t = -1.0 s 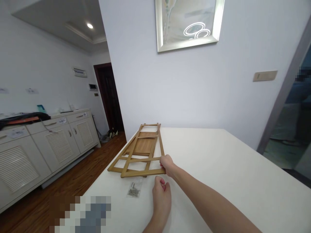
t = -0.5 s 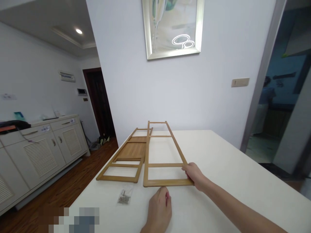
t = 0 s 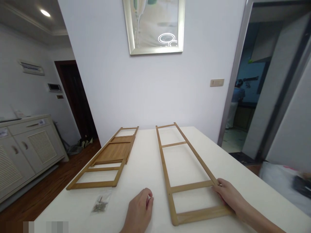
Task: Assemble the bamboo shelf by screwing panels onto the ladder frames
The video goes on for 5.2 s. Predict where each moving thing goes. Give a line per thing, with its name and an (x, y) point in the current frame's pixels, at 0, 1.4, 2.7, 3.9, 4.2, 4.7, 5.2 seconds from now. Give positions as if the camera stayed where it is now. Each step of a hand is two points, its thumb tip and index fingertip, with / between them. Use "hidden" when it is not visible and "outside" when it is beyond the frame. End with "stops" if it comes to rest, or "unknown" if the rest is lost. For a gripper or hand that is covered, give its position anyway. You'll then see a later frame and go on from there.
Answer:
bamboo ladder frame: (182, 163) (179, 171) (179, 169) (180, 171) (180, 171) (184, 170) (206, 164)
bamboo ladder frame: (112, 153) (112, 153) (112, 153) (114, 153) (114, 150) (136, 149) (154, 159)
left hand: (148, 196)/(151, 199) (155, 198)/(155, 195) (167, 210)/(164, 189) (120, 176)/(115, 180) (120, 172)/(118, 176) (145, 183)/(145, 188) (165, 198)/(169, 202)
right hand: (214, 185)/(215, 188) (211, 190)/(214, 195) (211, 192)/(213, 197) (214, 193)/(214, 195) (215, 193)/(214, 195) (225, 193)/(220, 194) (246, 186)/(240, 185)

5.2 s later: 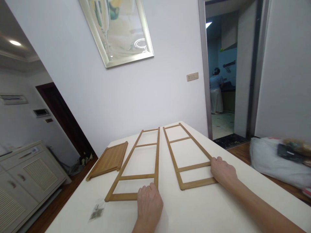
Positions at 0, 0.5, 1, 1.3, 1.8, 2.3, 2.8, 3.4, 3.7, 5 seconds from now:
bamboo ladder frame: (186, 153) (188, 153) (187, 151) (181, 151) (176, 153) (172, 155) stops
bamboo ladder frame: (142, 160) (148, 166) (154, 164) (151, 163) (146, 162) (141, 166) stops
left hand: (150, 190)/(154, 193) (168, 196)/(163, 186) (171, 202)/(175, 188) (171, 193)/(172, 193) (160, 193)/(165, 192) (156, 200)/(164, 195) (163, 197)/(170, 193) (162, 194)/(169, 190) (160, 196)/(164, 187) unknown
right hand: (217, 163)/(214, 164) (222, 161)/(219, 163) (223, 161)/(219, 161) (209, 159)/(211, 161) (202, 163)/(200, 161) (198, 164)/(196, 163) (199, 166)/(198, 167) (197, 165)/(199, 168) (184, 177)/(184, 174) unknown

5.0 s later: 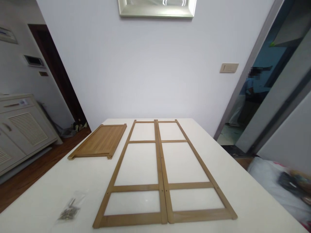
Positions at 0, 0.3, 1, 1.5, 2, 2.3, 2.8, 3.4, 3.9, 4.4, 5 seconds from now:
small clear plastic bag: (71, 208) (71, 208) (71, 208) (76, 204) (80, 201) (83, 208) outside outside outside outside outside
bunch of small metal screws: (69, 213) (69, 213) (69, 213) (75, 212) (82, 211) (86, 211) outside outside outside hidden hidden

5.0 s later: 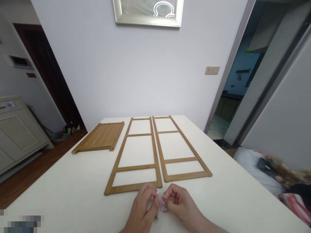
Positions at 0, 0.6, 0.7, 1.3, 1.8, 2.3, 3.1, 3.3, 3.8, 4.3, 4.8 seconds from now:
small clear plastic bag: (161, 204) (160, 191) (161, 191) (159, 194) (154, 189) (156, 189) (158, 191) (156, 191) (159, 195) stops
silver hex key: hidden (159, 193) (161, 193) (162, 194) (175, 223) (173, 224) (171, 226) stops
bunch of small metal screws: hidden (156, 192) (158, 191) (158, 196) (152, 191) (154, 191) (155, 194) (153, 192) (154, 198) (157, 195) (163, 202)
left hand: (158, 195)/(158, 203) (156, 187)/(156, 192) (156, 187)/(156, 190) (161, 193)/(158, 194) (155, 187)/(152, 189) (156, 188)/(152, 189) (159, 191)/(153, 187) (159, 189)/(153, 187) (155, 190)/(156, 189) (154, 193)/(156, 184) (155, 189)/(152, 184)
right hand: (162, 199)/(167, 199) (165, 195)/(173, 189) (164, 196)/(169, 189) (165, 191)/(164, 192) (175, 204)/(174, 205) (175, 222)/(170, 221) (166, 186)/(169, 191) (166, 186)/(167, 190) (166, 188)/(162, 193) (166, 189)/(161, 196) (164, 192)/(158, 198)

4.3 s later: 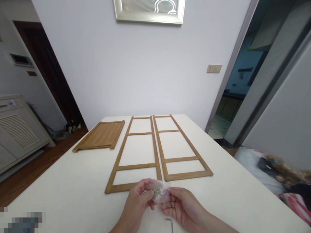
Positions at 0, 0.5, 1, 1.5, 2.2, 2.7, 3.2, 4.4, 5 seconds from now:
bunch of small metal screws: (158, 194) (163, 202) (165, 205) (169, 208) (169, 207) (171, 204) (171, 201) (172, 200) (171, 203)
left hand: (155, 192)/(157, 184) (155, 188)/(152, 183) (158, 191)/(155, 186) (157, 188)/(153, 184) (155, 184)/(152, 182) (154, 182)/(151, 179) (151, 180)/(153, 178) (156, 185)/(158, 185) (159, 187)/(157, 187)
right hand: (166, 188)/(162, 195) (165, 192)/(159, 197) (164, 193)/(158, 196) (166, 193)/(159, 198) (165, 195)/(161, 197) (165, 195)/(162, 196) (165, 187)/(161, 190) (165, 186)/(159, 187) (164, 188)/(158, 193)

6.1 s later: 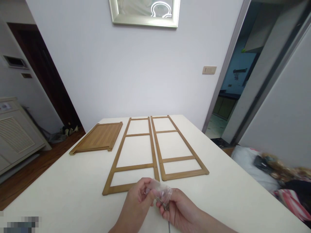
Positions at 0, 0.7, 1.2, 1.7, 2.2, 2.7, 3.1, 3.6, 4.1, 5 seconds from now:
small clear plastic bag: (160, 192) (157, 192) (159, 197) (160, 195) (157, 196) (154, 192) (155, 181) (145, 177) (86, 183) outside
bunch of small metal screws: (166, 206) (168, 206) (164, 209) (164, 211) (164, 214) (164, 213) (173, 193) (173, 198) hidden hidden
left hand: (156, 188)/(157, 183) (158, 199)/(156, 188) (155, 200)/(155, 193) (154, 193)/(155, 184) (152, 193)/(154, 182) (149, 187)/(149, 176) (153, 184)/(151, 180) (143, 177)/(143, 176) (91, 182)/(84, 176) outside/(132, 202)
right hand: (159, 196)/(154, 194) (159, 191)/(156, 195) (158, 195)/(154, 199) (160, 203)/(154, 199) (161, 201)/(152, 204) (159, 202)/(155, 208) (166, 172)/(162, 184) (162, 180)/(163, 192) (155, 202)/(162, 210) (157, 193)/(159, 201)

